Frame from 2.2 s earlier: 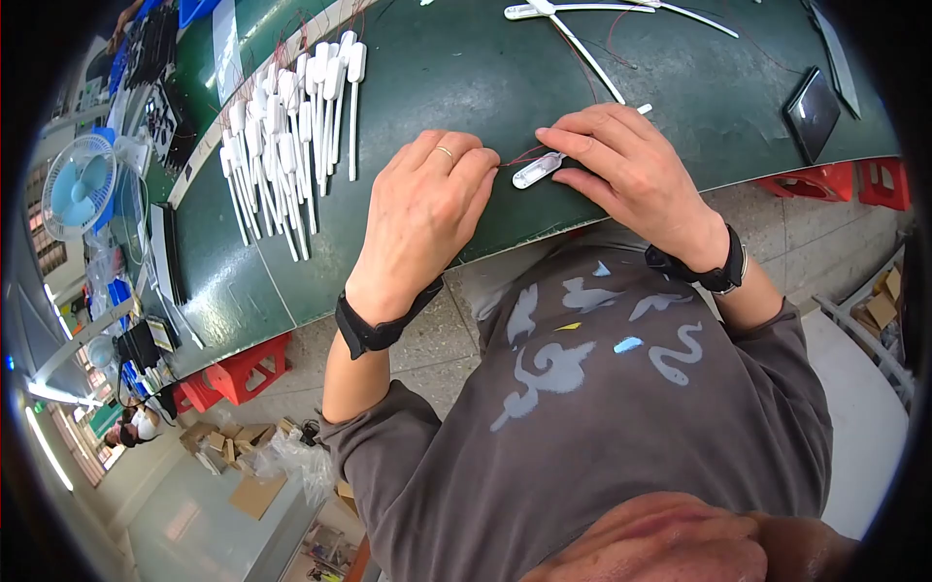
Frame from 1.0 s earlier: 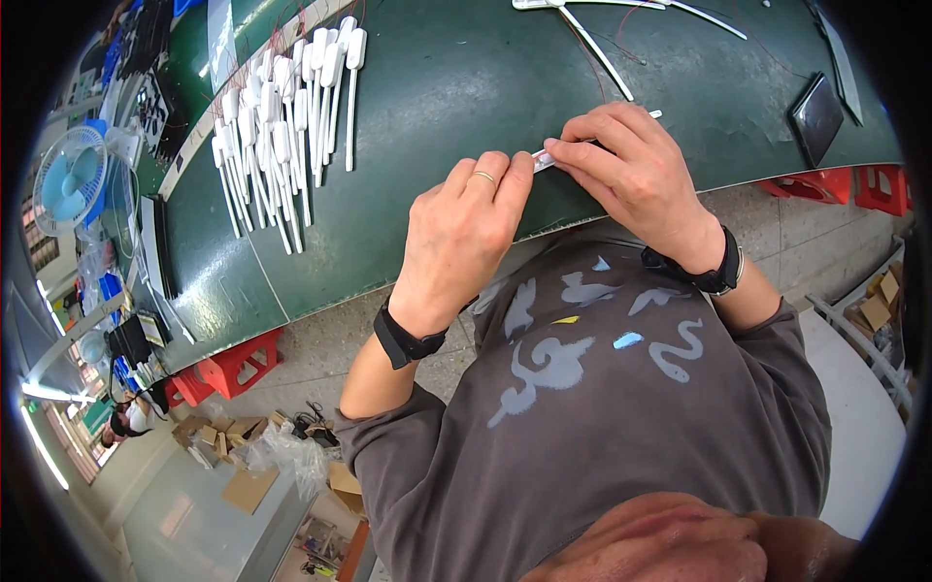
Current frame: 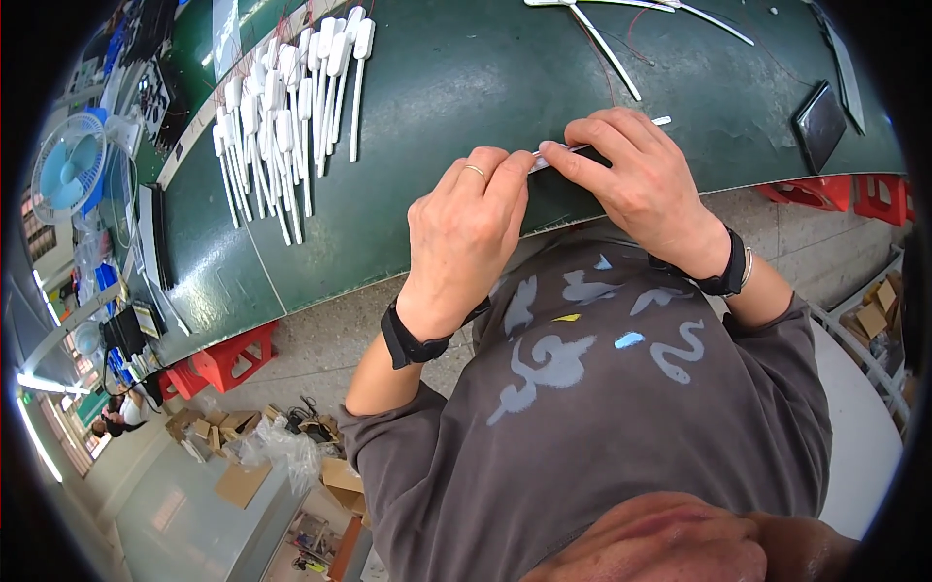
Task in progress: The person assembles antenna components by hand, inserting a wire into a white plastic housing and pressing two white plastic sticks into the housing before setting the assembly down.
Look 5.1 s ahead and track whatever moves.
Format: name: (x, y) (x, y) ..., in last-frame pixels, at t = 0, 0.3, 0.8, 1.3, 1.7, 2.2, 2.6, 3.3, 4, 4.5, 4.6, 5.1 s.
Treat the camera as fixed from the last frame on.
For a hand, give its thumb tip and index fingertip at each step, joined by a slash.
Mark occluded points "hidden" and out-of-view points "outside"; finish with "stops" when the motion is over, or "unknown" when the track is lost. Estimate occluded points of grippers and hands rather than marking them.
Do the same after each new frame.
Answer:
white plastic antenna housing with stem and thin wires: (542, 162) (542, 161) (546, 156) (563, 152) (555, 156) (595, 183) (598, 185) (592, 185) (585, 194) (583, 190) (583, 192) (563, 153)
left hand: (515, 177)/(523, 160) (515, 173)/(527, 156) (515, 166)/(516, 156) (529, 151)/(503, 120) (550, 159)/(525, 121) (542, 152)/(516, 106) (549, 157)/(526, 109) (551, 158)/(531, 113) (562, 166)/(545, 134) (551, 164)/(535, 129) (553, 164)/(537, 130) (563, 153)/(546, 122)
right hand: (587, 170)/(554, 148) (586, 168)/(553, 145) (584, 166)/(560, 148) (574, 164)/(563, 139) (570, 153)/(579, 160) (579, 142)/(573, 164) (578, 148)/(573, 170) (576, 164)/(575, 173) (590, 178)/(592, 171) (583, 173)/(586, 175) (584, 174)/(590, 175) (571, 151)/(584, 161)

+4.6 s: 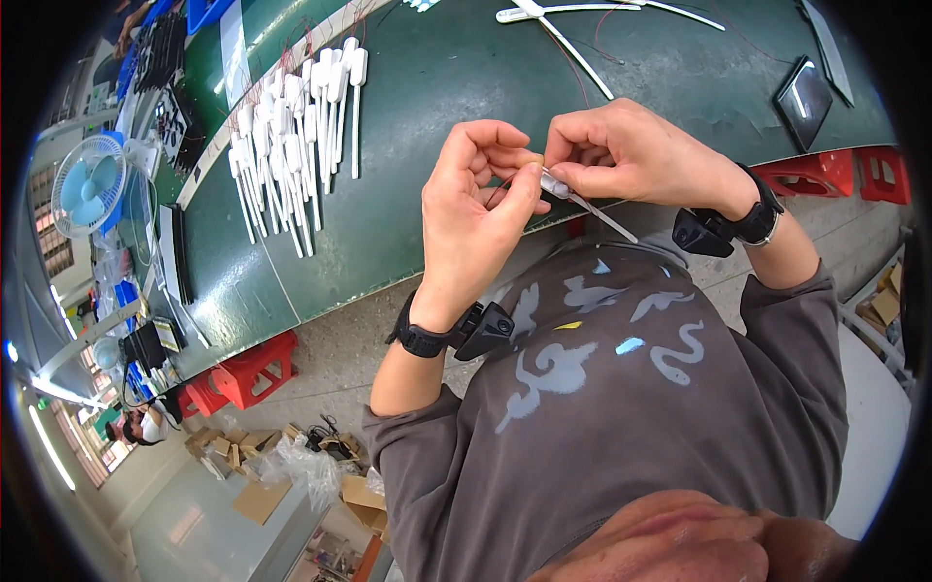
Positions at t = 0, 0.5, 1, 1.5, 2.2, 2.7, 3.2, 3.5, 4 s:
white plastic antenna housing with stem and thin wires: (565, 192) (541, 157) (541, 150) (539, 161) (543, 170) (563, 189) (595, 79) (568, 67) (533, 71)
left hand: (534, 168)/(517, 138) (541, 156)/(523, 129) (518, 167)/(517, 149) (496, 180)/(523, 158) (517, 180)/(524, 167) (519, 192)/(535, 180) (483, 124)/(473, 87) (558, 110)/(547, 87) (546, 81)/(548, 79)
right hand: (565, 175)/(572, 176) (546, 153)/(563, 162) (547, 143)/(568, 153) (540, 156)/(554, 168) (552, 176)/(561, 171) (552, 178)/(567, 187) (562, 18)/(539, 34) (550, 1)/(520, 12) (532, 17)/(509, 29)

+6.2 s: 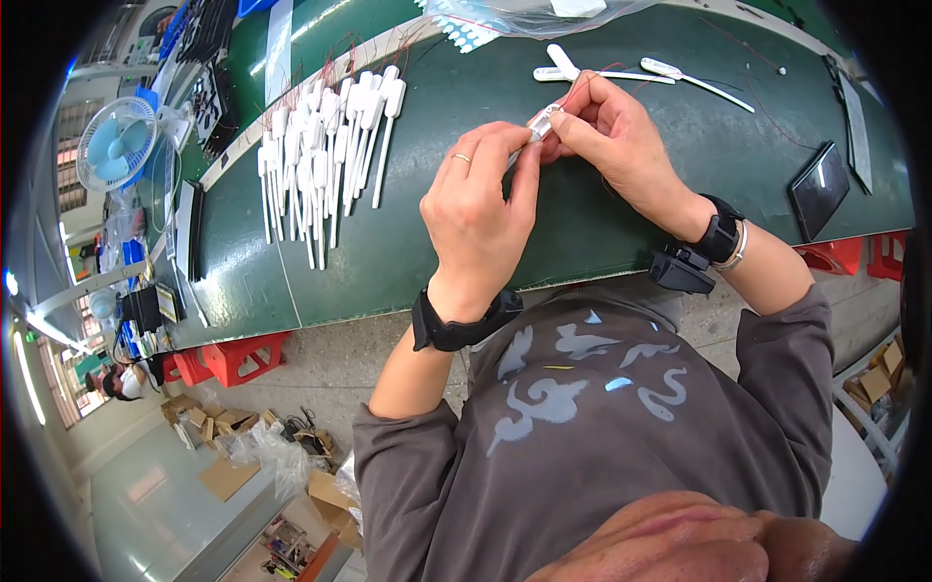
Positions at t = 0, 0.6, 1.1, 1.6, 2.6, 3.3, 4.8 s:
white plastic antenna housing with stem and thin wires: (534, 135) (535, 137) (517, 157) (525, 145) (527, 140) (529, 144) (527, 151)
left hand: (530, 147)/(519, 140) (526, 147)/(512, 141) (532, 135)/(520, 123) (542, 148)/(520, 121) (534, 149)/(520, 146) (540, 147)/(520, 142) (535, 154)/(516, 153)
right hand: (552, 116)/(560, 118) (551, 125)/(555, 123) (555, 112)/(559, 118) (557, 106)/(562, 114) (546, 116)/(524, 109) (542, 125)/(522, 119) (538, 135)/(520, 130)

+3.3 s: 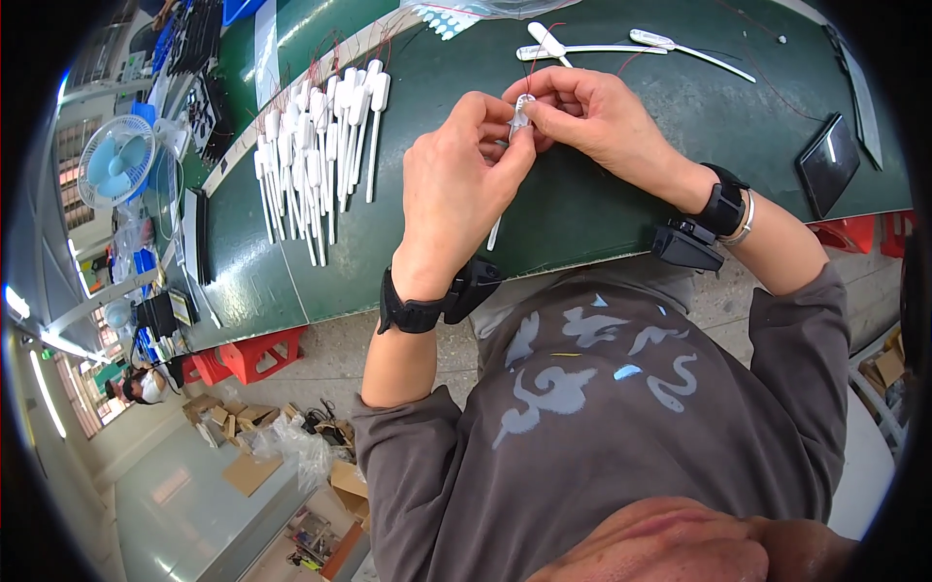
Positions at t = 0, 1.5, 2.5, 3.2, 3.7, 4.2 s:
white plastic antenna housing with stem and thin wires: (517, 128) (515, 136) (516, 132) (518, 132) (515, 151) (516, 138)

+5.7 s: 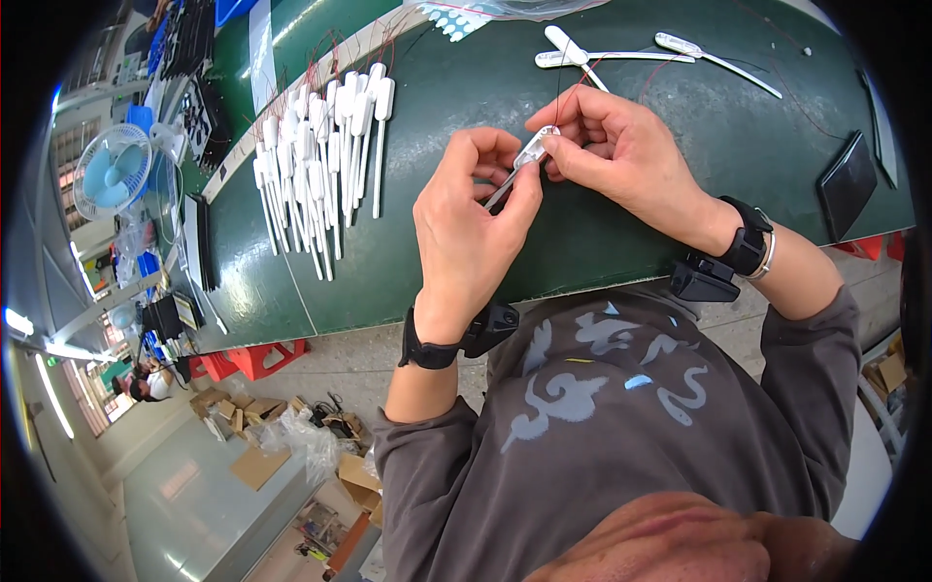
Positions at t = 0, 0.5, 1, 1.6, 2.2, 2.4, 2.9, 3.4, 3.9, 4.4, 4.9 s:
white plastic antenna housing with stem and thin wires: (520, 166) (522, 160) (522, 158) (523, 157) (522, 158) (515, 169) (518, 164) (534, 151) (522, 163) stops
left hand: (532, 166)/(516, 164) (518, 174)/(507, 169) (515, 173)/(508, 171) (513, 172)/(507, 171) (511, 171)/(506, 171) (489, 170)/(485, 161) (511, 172)/(513, 151) (520, 171)/(523, 164) (524, 174)/(510, 172) (510, 174)/(505, 167) (504, 169)/(500, 166)

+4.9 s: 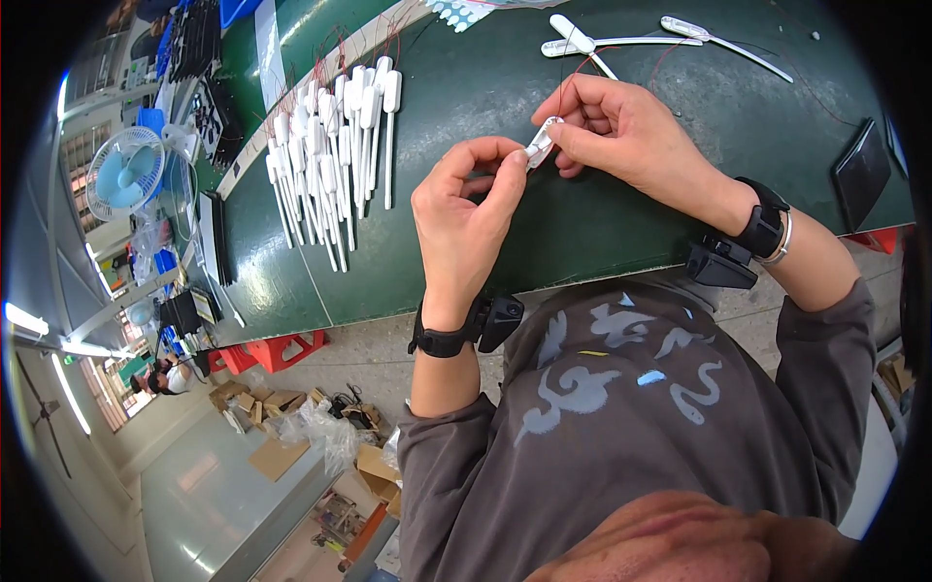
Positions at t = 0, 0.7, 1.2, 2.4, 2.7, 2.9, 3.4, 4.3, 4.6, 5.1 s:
white plastic antenna housing with stem and thin wires: (532, 159) (526, 165) (518, 146) (538, 131) (536, 132) (536, 133) (531, 132) (517, 151) (519, 152) (531, 135)
left hand: (514, 157)/(510, 154) (511, 156)/(502, 147) (504, 166)/(496, 153) (524, 151)/(515, 142) (524, 150)/(518, 140) (527, 151)/(520, 141) (523, 150)/(515, 144) (530, 156)/(515, 151) (536, 155)/(518, 149) (527, 152)/(518, 146)
right hand: (554, 131)/(547, 128) (555, 127)/(545, 128) (557, 111)/(545, 111) (558, 114)/(545, 110) (555, 119)/(547, 115) (559, 124)/(548, 114) (558, 128)/(547, 117) (561, 132)/(543, 122) (562, 127)/(547, 118) (568, 124)/(551, 113)

